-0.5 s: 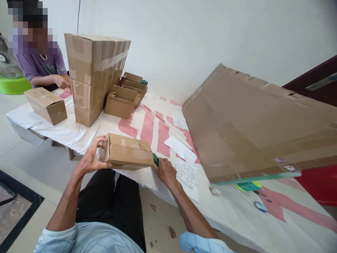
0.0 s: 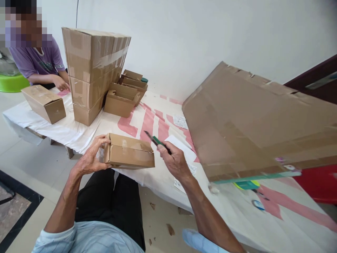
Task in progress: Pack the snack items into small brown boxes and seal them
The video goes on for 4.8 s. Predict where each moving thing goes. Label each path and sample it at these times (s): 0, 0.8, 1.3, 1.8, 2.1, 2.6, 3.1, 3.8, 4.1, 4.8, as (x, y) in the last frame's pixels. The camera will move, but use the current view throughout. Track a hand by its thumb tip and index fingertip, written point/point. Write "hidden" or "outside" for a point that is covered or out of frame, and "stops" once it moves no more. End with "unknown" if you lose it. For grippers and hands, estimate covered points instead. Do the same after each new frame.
green utility knife: (158, 143) (139, 146) (138, 145) (140, 147) (137, 148) (175, 144) (159, 168) stops
left hand: (111, 166)/(111, 142) (110, 167)/(113, 143) (110, 167)/(112, 143) (110, 167)/(114, 145) (110, 167)/(112, 146) (107, 166)/(112, 139) (108, 166)/(110, 134) stops
right hand: (159, 146)/(154, 147) (139, 147)/(133, 146) (137, 146)/(138, 148) (143, 147)/(144, 151) (140, 148)/(136, 149) (170, 147)/(167, 148) (156, 149)/(151, 146) (137, 169)/(135, 171) (139, 153)/(140, 156) (137, 155)/(137, 156)

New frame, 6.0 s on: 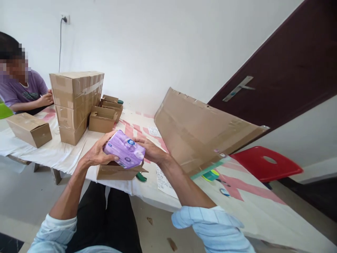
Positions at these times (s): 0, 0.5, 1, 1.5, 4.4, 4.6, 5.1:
small brown cardboard box: (118, 169) (118, 169) (118, 169) (122, 160) (122, 152) (120, 153) (121, 165)
purple packet: (125, 150) (120, 137) (123, 123) (103, 122) (109, 120) (109, 119) (105, 122)
left hand: (120, 158)/(118, 132) (118, 136)/(112, 129) (121, 127)/(117, 118) (102, 128)/(97, 117) (111, 127)/(107, 126) (112, 128)/(109, 125) (107, 131)/(106, 128)
right hand: (130, 142)/(130, 145) (128, 138)/(123, 134) (129, 125)/(126, 117) (137, 145)/(135, 141) (141, 156)/(137, 152) (140, 157)/(137, 152) (139, 162)/(137, 157)

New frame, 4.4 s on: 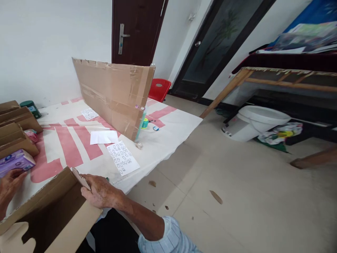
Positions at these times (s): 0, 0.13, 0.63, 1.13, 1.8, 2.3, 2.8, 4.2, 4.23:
small brown cardboard box: (50, 214) (49, 218) (64, 232) (63, 228) outside (9, 174) (9, 165) (16, 170) (16, 170)
purple packet: (16, 163) (11, 165) (14, 170) (14, 168) hidden hidden hidden hidden hidden
left hand: (27, 170)/(22, 171) (28, 172)/(21, 171) (28, 178)/(24, 174) (27, 172)/(26, 167) (17, 218)/(18, 215) (28, 182)/(27, 188) (30, 175)/(27, 175) outside outside
right hand: (81, 190)/(75, 185) (81, 191)/(75, 184) (84, 197)/(82, 185) (81, 195)/(82, 189) (29, 176)/(32, 170) (93, 194)/(89, 188) (93, 190)/(91, 186) (96, 198)/(96, 192) (96, 198)/(96, 192)

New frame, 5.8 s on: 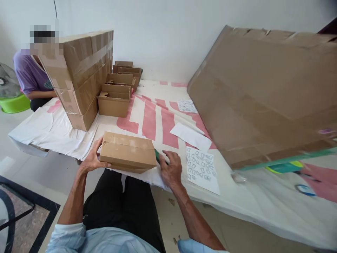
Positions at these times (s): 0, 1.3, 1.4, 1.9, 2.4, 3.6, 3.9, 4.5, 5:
small brown cardboard box: (128, 152) (135, 160) (136, 160) (139, 159) (142, 159) (141, 146) stops
left hand: (112, 165)/(105, 136) (134, 178)/(128, 142) (135, 178)/(129, 141) (137, 178)/(133, 142) (137, 178)/(136, 141) (131, 159)/(126, 130) (131, 159)/(125, 130) (132, 159)/(126, 131) (132, 163)/(126, 134)
right hand: (161, 154)/(160, 152) (132, 150)/(134, 154) (133, 149)/(134, 152) (135, 146)/(137, 153) (139, 139)/(141, 145) (210, 175)/(204, 176) (208, 174)/(200, 174) (203, 175)/(196, 176) (210, 178)/(200, 173)

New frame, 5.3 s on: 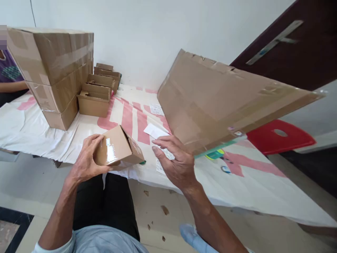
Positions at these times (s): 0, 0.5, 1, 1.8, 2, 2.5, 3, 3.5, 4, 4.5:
small brown cardboard box: (118, 148) (112, 155) (112, 156) (100, 154) (99, 155) (100, 157) (98, 158) (100, 156) (100, 153) (101, 150)
green utility knife: (143, 162) hidden hidden (134, 152) (135, 149) (110, 144) (97, 145) (107, 142) (147, 137) (132, 160)
left hand: (110, 167)/(106, 137) (114, 172)/(111, 140) (111, 173)/(109, 141) (89, 164)/(79, 145) (88, 164)/(78, 148) (88, 166)/(82, 150) (89, 167)/(84, 148) (89, 165)/(84, 147) (89, 165)/(84, 139) (88, 163)/(82, 134)
right hand: (155, 147)/(150, 144) (111, 148)/(112, 144) (111, 140)/(112, 139) (136, 158)/(136, 157) (139, 153)/(138, 154) (116, 143)/(117, 147) (105, 144)/(107, 147) (111, 142)/(114, 145) (151, 139)/(149, 139) (121, 149)/(119, 142)

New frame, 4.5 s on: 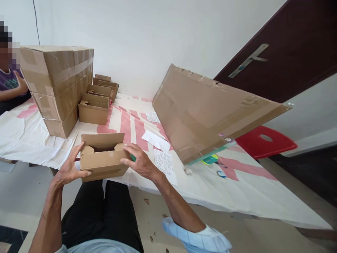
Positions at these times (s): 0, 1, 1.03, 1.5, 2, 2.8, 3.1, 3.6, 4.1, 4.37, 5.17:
small brown cardboard box: (104, 157) (106, 162) (107, 162) (106, 162) (106, 162) (108, 158) (108, 158) (108, 158) (108, 158) (108, 158) (114, 149)
light blue snack bag: hidden (107, 163) (107, 163) (106, 163) (106, 164) (117, 138) (116, 124) (109, 120) (111, 110) (114, 87) (94, 121)
left hand: (91, 170)/(85, 142) (92, 178)/(87, 145) (92, 177)/(87, 145) (92, 178)/(86, 144) (93, 179)/(87, 145) (107, 146)/(108, 131) (103, 122)/(100, 118) (101, 120)/(95, 122) (101, 109)/(96, 110) (102, 93)/(96, 84) (92, 121)/(88, 120)
right hand: (123, 156)/(121, 149) (125, 159)/(125, 160) (126, 158)/(127, 159) (117, 165)/(118, 161) (116, 160)/(116, 163) (132, 128)/(138, 132) (149, 115)/(125, 119) (121, 118)/(121, 122) (125, 111)/(122, 111) (131, 98)/(129, 91) (128, 137)/(126, 136)

